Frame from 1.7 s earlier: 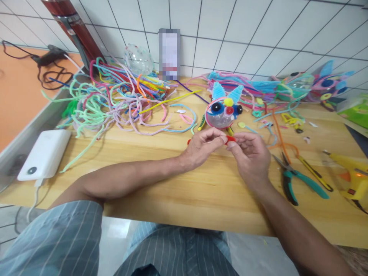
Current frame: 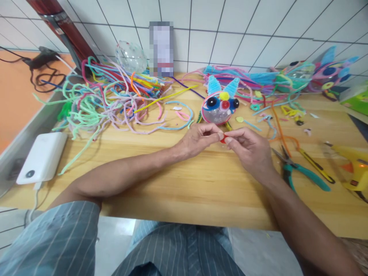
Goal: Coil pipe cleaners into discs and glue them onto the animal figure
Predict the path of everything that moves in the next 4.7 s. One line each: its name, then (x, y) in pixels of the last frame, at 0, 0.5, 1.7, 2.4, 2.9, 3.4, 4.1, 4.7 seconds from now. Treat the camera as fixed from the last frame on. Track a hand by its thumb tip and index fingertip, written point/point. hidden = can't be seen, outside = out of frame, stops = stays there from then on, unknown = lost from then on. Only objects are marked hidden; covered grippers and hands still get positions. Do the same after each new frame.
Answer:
red coiled pipe cleaner disc: (224, 139) (226, 140) (227, 138) (223, 115) (228, 125) (232, 135) (208, 164) (210, 170)
left hand: (230, 136)/(222, 141) (233, 140)/(221, 141) (229, 137)/(223, 140) (220, 112)/(217, 120) (227, 123)/(223, 129) (233, 134)/(228, 139) (210, 163)/(205, 163) (210, 171)/(209, 174)
right hand: (224, 139)/(225, 138) (225, 141)/(223, 137) (226, 140)/(225, 136) (228, 134)/(228, 129) (220, 144)/(222, 149) (230, 138)/(230, 132) (236, 170)/(234, 160) (213, 173)/(211, 168)

